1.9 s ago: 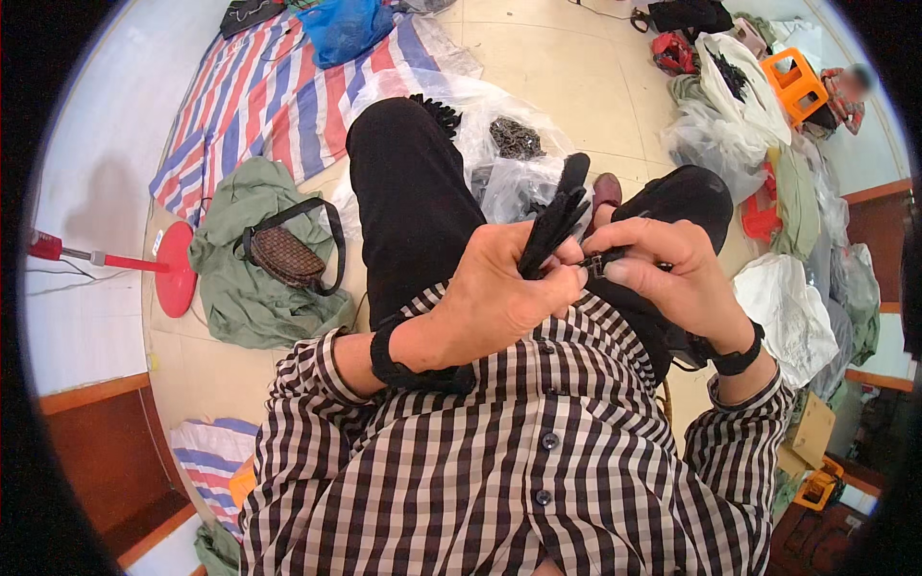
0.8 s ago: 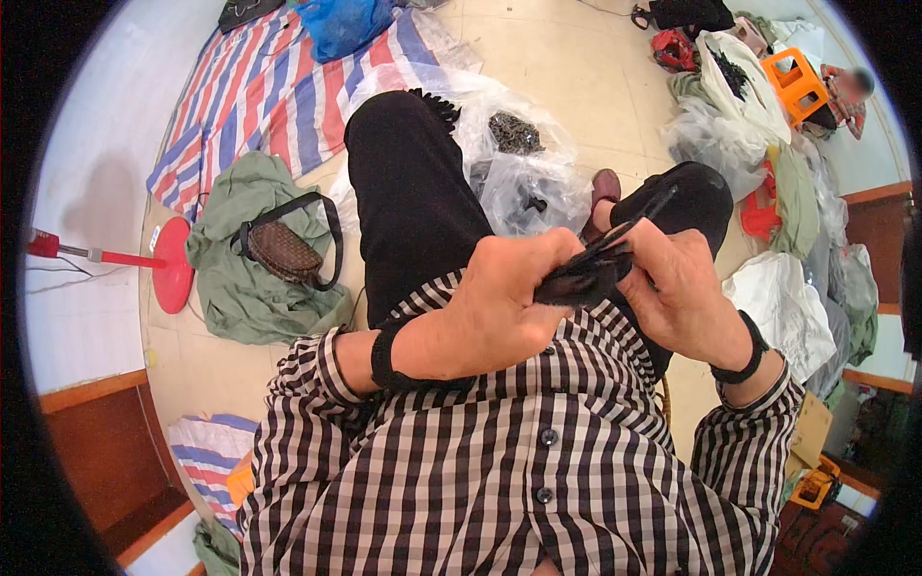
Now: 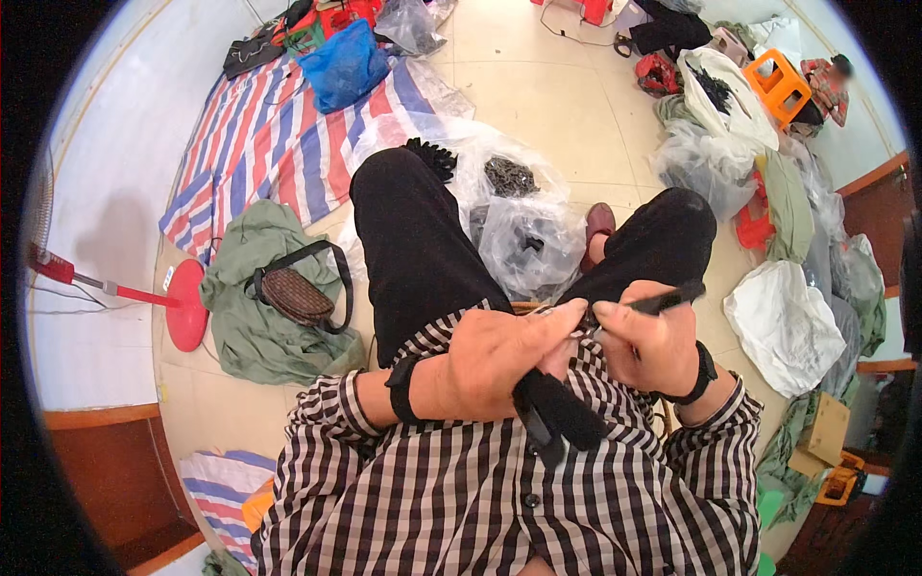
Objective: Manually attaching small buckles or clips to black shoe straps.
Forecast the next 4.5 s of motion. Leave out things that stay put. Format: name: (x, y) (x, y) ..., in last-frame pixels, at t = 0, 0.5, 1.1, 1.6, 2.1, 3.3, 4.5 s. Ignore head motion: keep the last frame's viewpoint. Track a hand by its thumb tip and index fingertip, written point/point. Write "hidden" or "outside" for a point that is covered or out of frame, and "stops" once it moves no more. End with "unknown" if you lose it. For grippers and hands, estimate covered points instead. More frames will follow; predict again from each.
bunch of black shoe straps: (552, 408) (526, 306) (458, 231) (497, 244) (512, 271) (524, 256) (510, 214)
black shoe strap with buckle: (619, 310) (570, 282) (557, 243) (559, 252) (567, 260) (583, 279) (557, 212)
left hand: (561, 356)/(577, 306) (561, 302)/(557, 287) (517, 245)/(519, 239) (535, 259)/(528, 252) (529, 280)/(525, 267) (555, 285)/(556, 293) (543, 237)/(545, 233)
right hand: (595, 323)/(594, 306) (577, 288)/(579, 273) (592, 276)/(596, 255) (559, 258)/(564, 245) (560, 268)/(556, 262) (593, 257)/(589, 269) (586, 209)/(568, 205)

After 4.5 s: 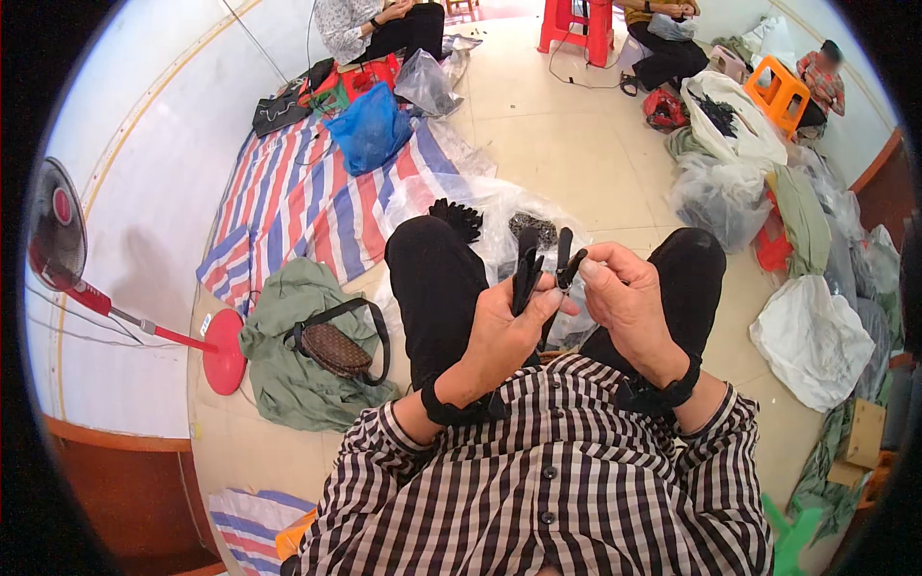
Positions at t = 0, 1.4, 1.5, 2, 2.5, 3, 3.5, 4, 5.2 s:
bunch of black shoe straps: (526, 274) (530, 296) (525, 294) (526, 262) (532, 270) (533, 274) (539, 268) (542, 272) (541, 310)
black shoe strap with buckle: (566, 268) (582, 304) (582, 307) (575, 261) (579, 253) (586, 255) (586, 250) (581, 250) (575, 309)
left hand: (555, 291)/(558, 287) (560, 315)/(566, 307) (561, 312)/(565, 303) (561, 277)/(561, 266) (565, 277)/(568, 265) (570, 277)/(572, 271) (569, 273)/(571, 271) (567, 272)/(570, 274) (556, 314)/(559, 312)
right hand: (591, 263)/(577, 261) (582, 279)/(587, 291) (582, 284)/(587, 296) (606, 261)/(595, 247) (599, 260)/(589, 251) (608, 262)/(600, 273) (600, 262)/(596, 277) (597, 260)/(596, 276) (585, 319)/(582, 299)

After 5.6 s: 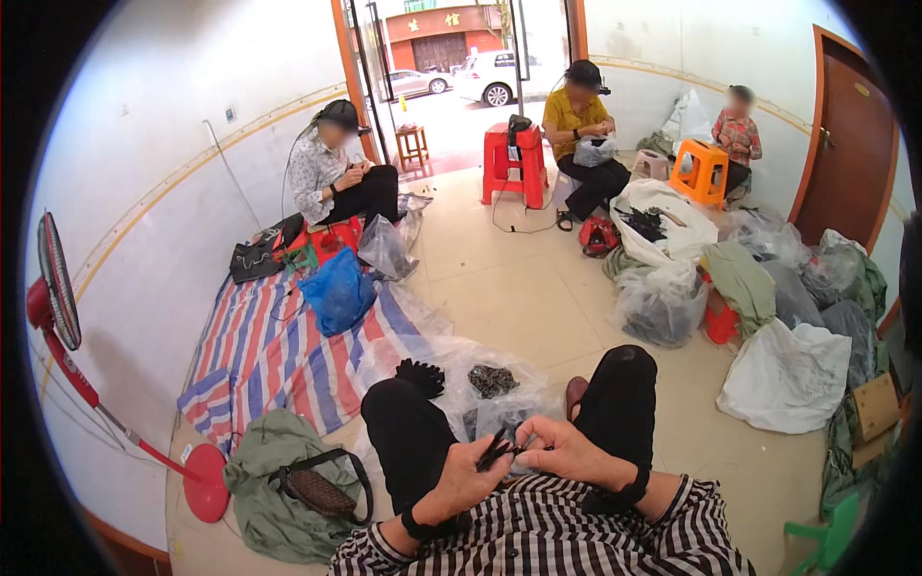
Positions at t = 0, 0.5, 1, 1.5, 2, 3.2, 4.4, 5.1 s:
bunch of black shoe straps: (493, 451) (490, 448) (491, 445) (472, 433) (489, 425) (489, 431) (491, 427) (490, 414)
black shoe strap with buckle: (517, 448) (524, 457) (538, 457) (527, 432) (522, 411) (507, 433) (507, 433) (520, 423)
left hand: (510, 456)/(509, 447) (515, 462)/(517, 454) (525, 467)/(527, 457) (511, 446)/(511, 437) (510, 438)/(510, 433) (515, 448)/(519, 447) (513, 444)/(517, 451) (518, 430)/(518, 428)
right hand: (518, 459)/(520, 447) (534, 449)/(531, 455) (549, 445)/(545, 453) (550, 417)/(545, 422) (527, 418)/(529, 428) (518, 429)/(518, 432) (516, 428)/(517, 434) (531, 416)/(523, 421)

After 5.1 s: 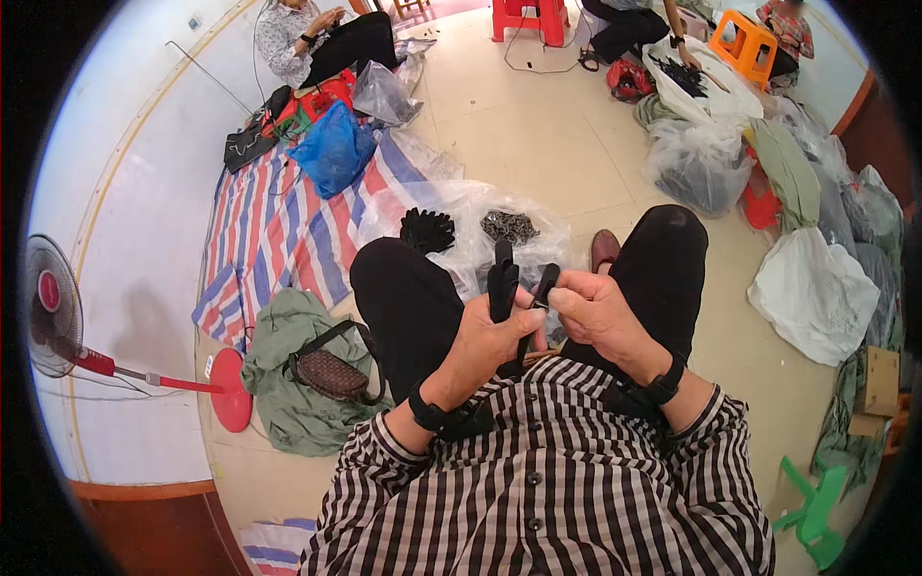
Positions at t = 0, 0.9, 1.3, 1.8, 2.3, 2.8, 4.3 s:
bunch of black shoe straps: (501, 285) (454, 279) (362, 270) (403, 248) (363, 270) (475, 277) (535, 299)
black shoe strap with buckle: (540, 298) (503, 290) (378, 262) (408, 244) hidden hidden hidden
black shoe strap: hidden hidden hidden hidden (368, 262) (501, 290) (545, 294)
handful of metal buckles: hidden hidden hidden hidden (543, 312) hidden (564, 316)
left hand: (538, 309)/(538, 305) (472, 311)/(475, 313) (374, 279)/(371, 278) (408, 257)/(403, 256) (364, 264)/(377, 264) (493, 290)/(501, 296) (547, 319)/(547, 291)
right hand: (556, 290)/(545, 295) (526, 270)/(523, 274) (522, 290)/(519, 301) (536, 298)/(532, 307) (529, 288)/(522, 304) (551, 290)/(541, 308) (575, 273)/(553, 285)

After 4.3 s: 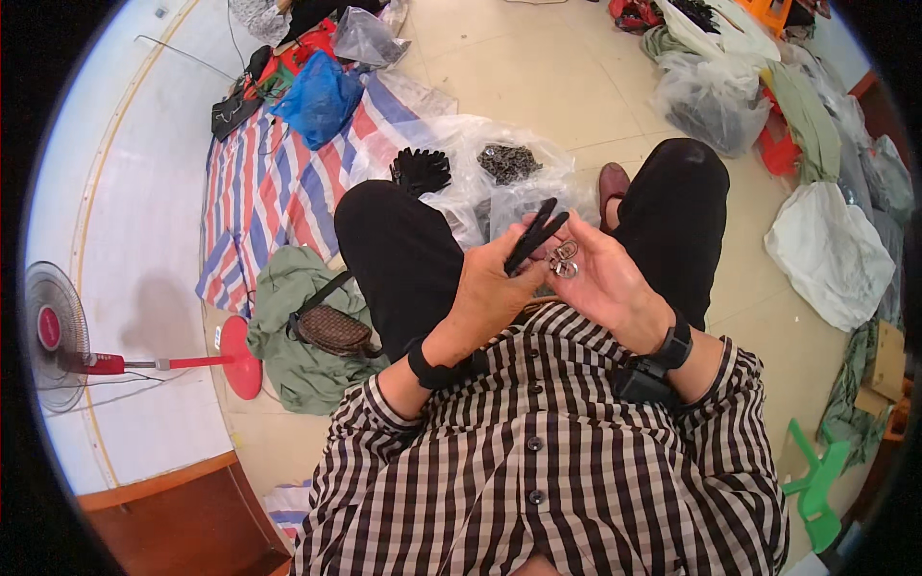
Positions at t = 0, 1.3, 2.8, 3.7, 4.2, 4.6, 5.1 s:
bunch of black shoe straps: (532, 239) (469, 222) (473, 225) (499, 260) (506, 275) (520, 288) (532, 294)
black shoe strap: (543, 233) (497, 218) (488, 217) (536, 282) (539, 304) (548, 321) (559, 329)
small metal buckle: (559, 264) (522, 240) (536, 249) (570, 251) (565, 287) (555, 317) (555, 331)
left hand: (546, 262)/(545, 229) (513, 241)/(519, 257) (511, 243)/(524, 252) (530, 292)/(535, 307) (530, 312)/(534, 333) (537, 327)/(538, 348) (549, 337)/(548, 361)
right hand: (576, 209)/(551, 224) (521, 251)/(514, 230) (539, 261)/(538, 233) (580, 266)/(571, 240) (573, 296)/(562, 270) (576, 318)/(563, 294) (571, 339)/(556, 317)

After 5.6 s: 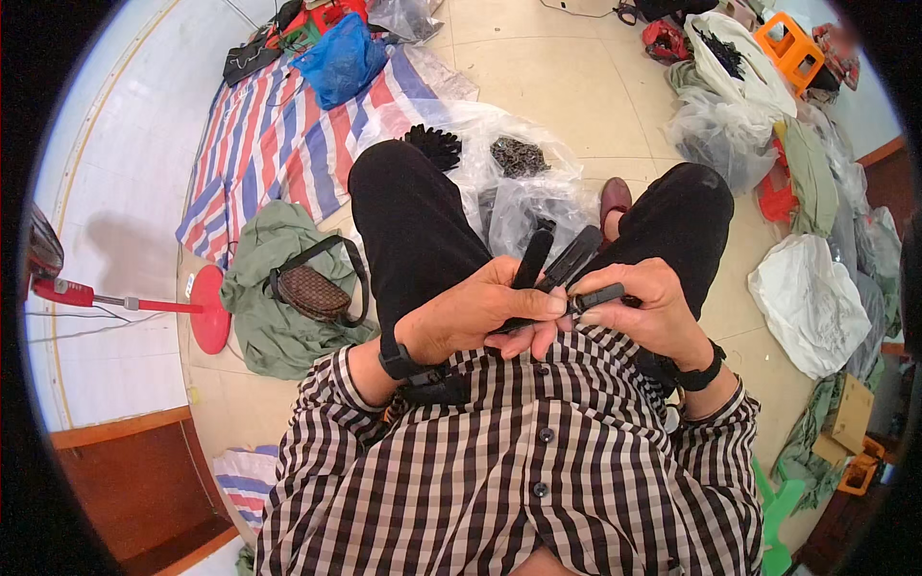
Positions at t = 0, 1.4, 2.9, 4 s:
bunch of black shoe straps: (549, 266) (541, 251) (474, 223) (479, 249)
black shoe strap: (588, 300) hidden (571, 284) (557, 315)
small metal buckle: (573, 305) hidden (598, 281) (581, 307)
left hand: (564, 302)/(563, 321) (553, 275)/(548, 278) (538, 273)/(543, 292) (535, 317)/(541, 306)
right hand: (586, 313)/(582, 289) (564, 288)/(578, 275) (592, 296)/(588, 258) (573, 320)/(563, 289)

